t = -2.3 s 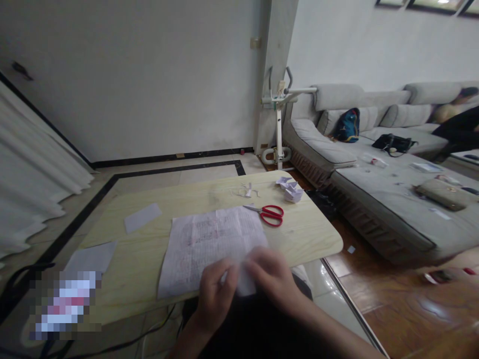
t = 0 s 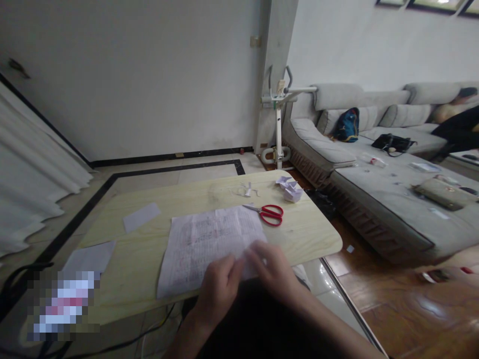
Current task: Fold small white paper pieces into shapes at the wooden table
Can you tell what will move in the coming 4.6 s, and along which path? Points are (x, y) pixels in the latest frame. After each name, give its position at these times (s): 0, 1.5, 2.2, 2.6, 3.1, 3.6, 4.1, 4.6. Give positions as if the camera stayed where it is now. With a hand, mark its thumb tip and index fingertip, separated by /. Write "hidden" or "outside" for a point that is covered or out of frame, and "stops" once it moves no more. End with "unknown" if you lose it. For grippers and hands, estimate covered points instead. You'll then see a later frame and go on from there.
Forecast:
small folded white paper: (248, 265) (242, 271) (250, 267) (247, 271) (244, 277) (247, 280) (245, 272) (241, 269)
left hand: (241, 259)/(237, 280) (235, 255)/(230, 276) (246, 262)/(244, 281) (244, 261)/(244, 274) (242, 263)/(245, 276) (244, 265)/(243, 284) (240, 259)/(238, 276) (235, 256)/(236, 269)
right hand: (247, 252)/(256, 266) (245, 256)/(252, 271) (250, 254)/(251, 262) (251, 258)/(254, 266) (249, 261)/(249, 270) (248, 264)/(250, 271) (247, 257)/(255, 265) (243, 257)/(251, 272)

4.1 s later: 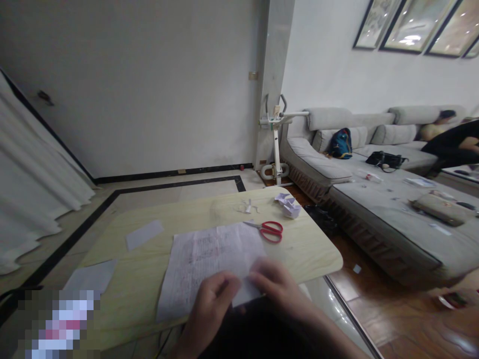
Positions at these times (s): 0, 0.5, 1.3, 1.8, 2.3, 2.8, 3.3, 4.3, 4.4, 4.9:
small folded white paper: (245, 291) (242, 288) (242, 289) (241, 289) (241, 287) (243, 284) (244, 289) (241, 284) stops
left hand: (241, 277)/(239, 297) (236, 275)/(237, 289) (241, 277)/(242, 293) (239, 276)/(239, 290) (238, 275)/(239, 291) (240, 274)/(241, 290) (240, 278)/(241, 286) (239, 276)/(244, 275) stops

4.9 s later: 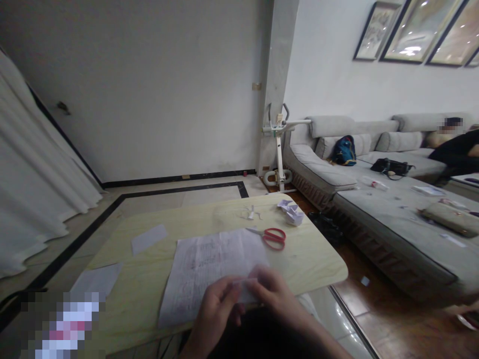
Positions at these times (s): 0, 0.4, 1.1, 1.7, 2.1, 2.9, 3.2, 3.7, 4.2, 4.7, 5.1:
small folded white paper: (245, 290) (246, 305) (240, 299) (247, 301) (244, 316) (238, 306) (239, 300) (244, 293) (244, 291) (248, 287) (251, 286)
left hand: (242, 281)/(247, 284) (243, 290)/(239, 306) (238, 288)/(236, 296) (242, 287)/(241, 293) (237, 296)/(233, 293) (228, 291)/(223, 286) (231, 284)/(229, 274) (239, 285)/(240, 280) (238, 283)/(240, 287) (241, 286)/(244, 306) (245, 280)/(247, 301)
right hand: (247, 281)/(251, 288) (245, 291)/(253, 302) (245, 288)/(251, 304) (244, 286)/(256, 300) (239, 301)/(257, 312) (241, 297)/(252, 312) (242, 293)/(253, 309) (245, 280)/(252, 296) (248, 277)/(256, 292) (252, 272)/(258, 285) (254, 269)/(261, 281)

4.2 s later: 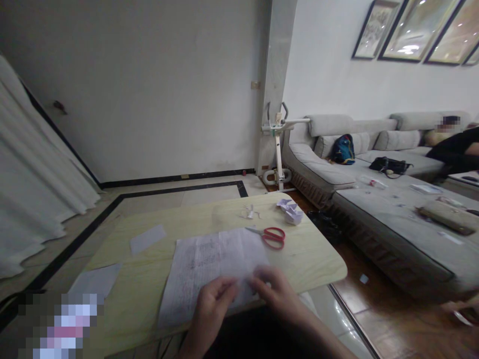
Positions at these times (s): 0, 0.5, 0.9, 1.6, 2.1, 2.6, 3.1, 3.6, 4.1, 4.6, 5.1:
small folded white paper: (244, 290) (248, 287) (251, 285) (244, 280) (244, 281) (242, 282) (244, 284) (245, 283) (246, 288) (244, 282) (241, 287)
left hand: (238, 282)/(240, 286) (241, 285)/(244, 305) (245, 280)/(247, 300) (242, 281)/(241, 266) (245, 285)/(245, 269) (243, 283)/(243, 270) (239, 280)/(244, 269) (234, 274)/(240, 268) (240, 277)/(244, 275) (248, 282)/(251, 281) (236, 272)/(239, 275)
right hand: (248, 276)/(256, 291) (251, 271)/(258, 284) (254, 268)/(261, 280) (248, 282)/(248, 285) (250, 285)/(247, 282) (249, 286)/(247, 286) (250, 280)/(247, 282) (255, 277)/(255, 287) (251, 275)/(252, 284) (252, 271)/(252, 278) (250, 282)/(244, 276)

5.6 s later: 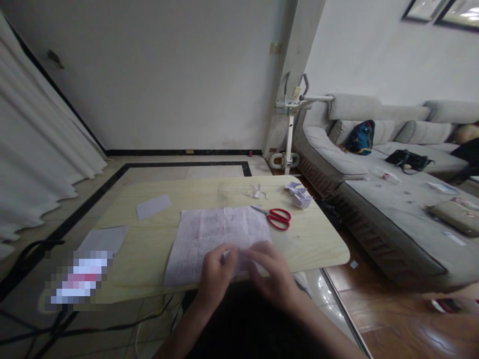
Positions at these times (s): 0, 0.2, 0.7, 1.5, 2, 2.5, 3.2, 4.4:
small folded white paper: (242, 261) (242, 261) (239, 259) (245, 261) (246, 258) (243, 265) (245, 244) (240, 239)
left hand: (237, 247)/(241, 253) (238, 247)/(241, 254) (240, 248)/(245, 247) (238, 250)/(246, 248) (248, 254)/(246, 250) (239, 250)/(243, 255) (243, 238)/(244, 243) (237, 232)/(237, 235)
right hand: (253, 265)/(241, 252) (254, 266)/(240, 253) (256, 264)/(242, 250) (258, 249)/(254, 253) (253, 253)/(251, 257) (244, 265)/(244, 264) (248, 233)/(250, 239) (249, 232)/(245, 230)

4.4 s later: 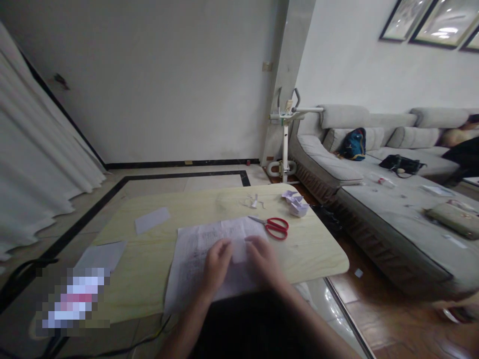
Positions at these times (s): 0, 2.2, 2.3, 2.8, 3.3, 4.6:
small folded white paper: (239, 250) (133, 250) (143, 251) (194, 245) (211, 250) (170, 240)
large creased printed paper sheet: (219, 261) (233, 170) (220, 177) (230, 210) (232, 248) (240, 230)
left hand: (235, 242)/(236, 246) (120, 248)/(114, 254) (131, 244)/(127, 248) (183, 239)/(182, 239) (204, 241)/(204, 244) (163, 231)/(167, 235)
right hand: (248, 242)/(244, 240) (272, 176)/(268, 176) (248, 195)/(245, 197) (248, 225)/(248, 230) (250, 274)/(251, 279) (290, 223)/(289, 231)

